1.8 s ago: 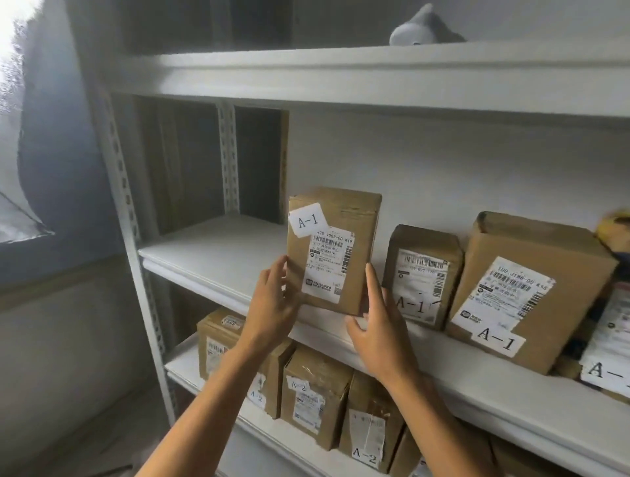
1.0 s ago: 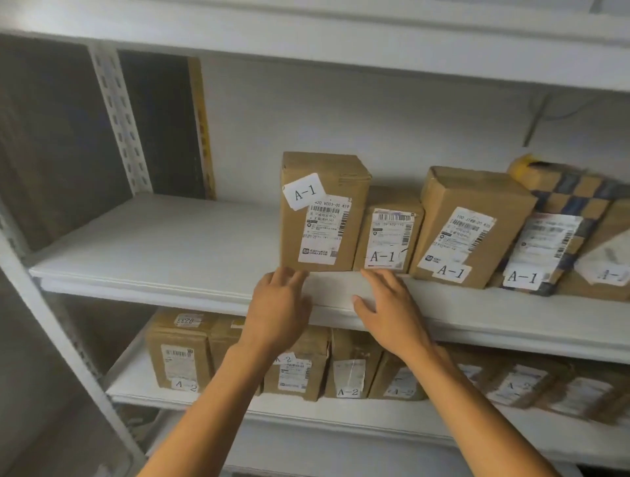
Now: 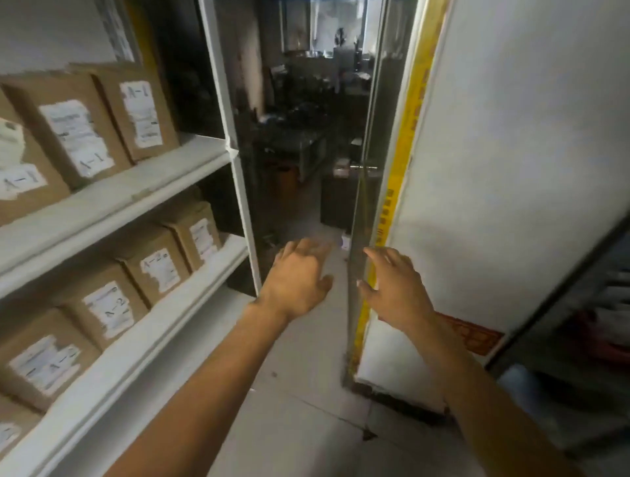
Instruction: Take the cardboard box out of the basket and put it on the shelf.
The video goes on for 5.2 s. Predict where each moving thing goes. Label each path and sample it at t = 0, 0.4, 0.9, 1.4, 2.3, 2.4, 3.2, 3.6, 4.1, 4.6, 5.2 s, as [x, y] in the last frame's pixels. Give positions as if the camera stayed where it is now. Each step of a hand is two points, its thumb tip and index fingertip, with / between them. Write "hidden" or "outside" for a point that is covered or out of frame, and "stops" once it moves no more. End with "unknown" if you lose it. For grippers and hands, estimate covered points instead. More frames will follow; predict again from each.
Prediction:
left hand: [331, 276]/[330, 246] [500, 311]/[506, 280] outside outside outside outside outside outside outside outside unknown
right hand: [358, 280]/[366, 248] [527, 333]/[546, 310] outside outside outside outside outside outside outside outside unknown

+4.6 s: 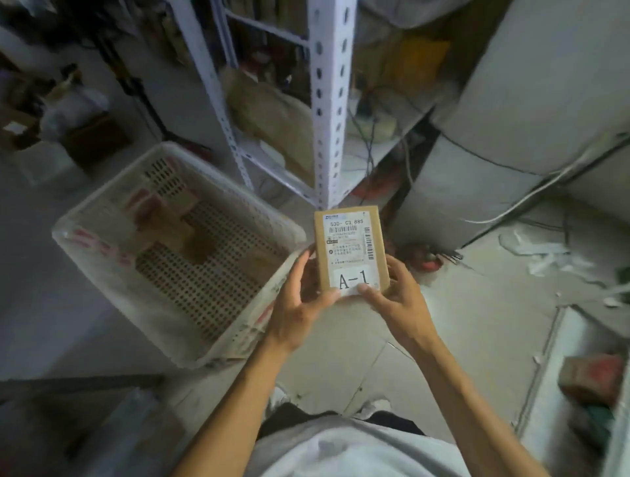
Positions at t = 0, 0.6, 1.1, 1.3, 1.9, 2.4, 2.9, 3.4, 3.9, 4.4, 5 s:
small cardboard box with A-1 label: [350, 251] outside outside outside hidden hidden hidden hidden hidden hidden hidden
left hand: [342, 286]/[323, 244] outside outside outside outside outside outside unknown
right hand: [358, 283]/[372, 253] outside outside outside unknown

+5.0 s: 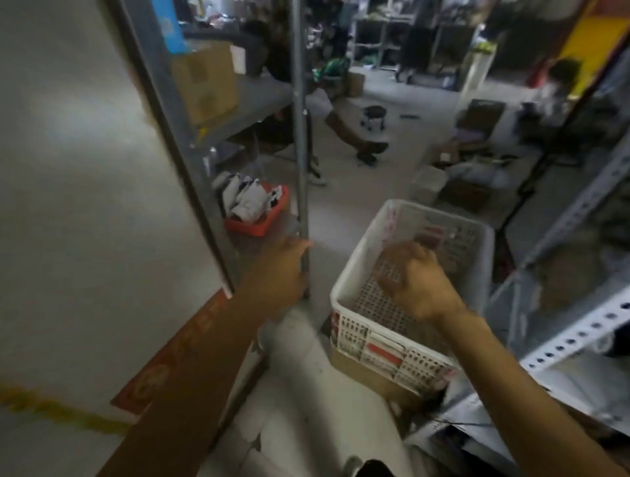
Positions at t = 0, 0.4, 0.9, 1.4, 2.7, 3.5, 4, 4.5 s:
medium cardboard box with A-1 label: hidden [418, 338] [418, 338] [419, 331] outside hidden hidden hidden
left hand: [299, 274]/[305, 245] [385, 253]/[390, 234] [395, 310]/[400, 301] [380, 303]/[381, 300] [370, 466]/outside unknown
right hand: [377, 277]/[383, 249] [436, 268]/[443, 263] [421, 316]/[434, 312] [417, 335]/[436, 341] outside unknown

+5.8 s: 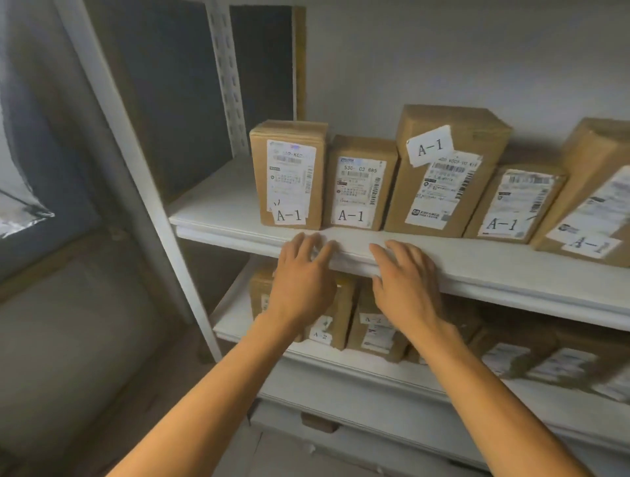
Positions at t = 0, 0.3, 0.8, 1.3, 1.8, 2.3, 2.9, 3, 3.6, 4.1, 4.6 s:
left hand: [329, 275]/[333, 243] [533, 345]/[546, 299] unknown
right hand: [377, 276]/[375, 245] [592, 370]/[596, 320] unknown

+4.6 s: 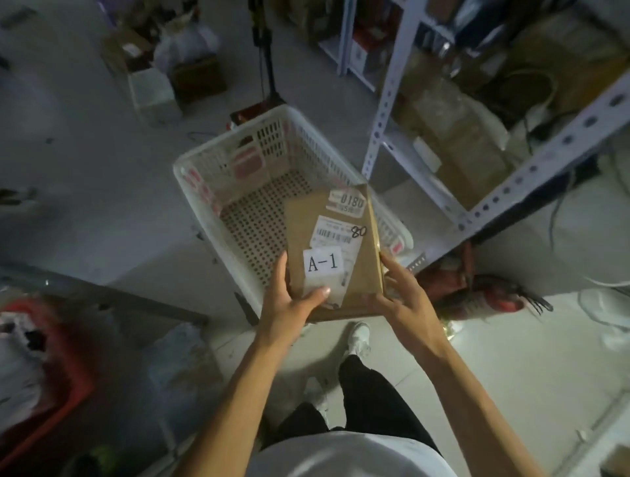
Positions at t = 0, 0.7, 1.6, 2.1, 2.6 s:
flat cardboard box marked 80 and A-1: [333, 256] outside hidden hidden hidden
left hand: [329, 292]/[294, 248] outside unknown
right hand: [366, 298]/[373, 249] outside unknown

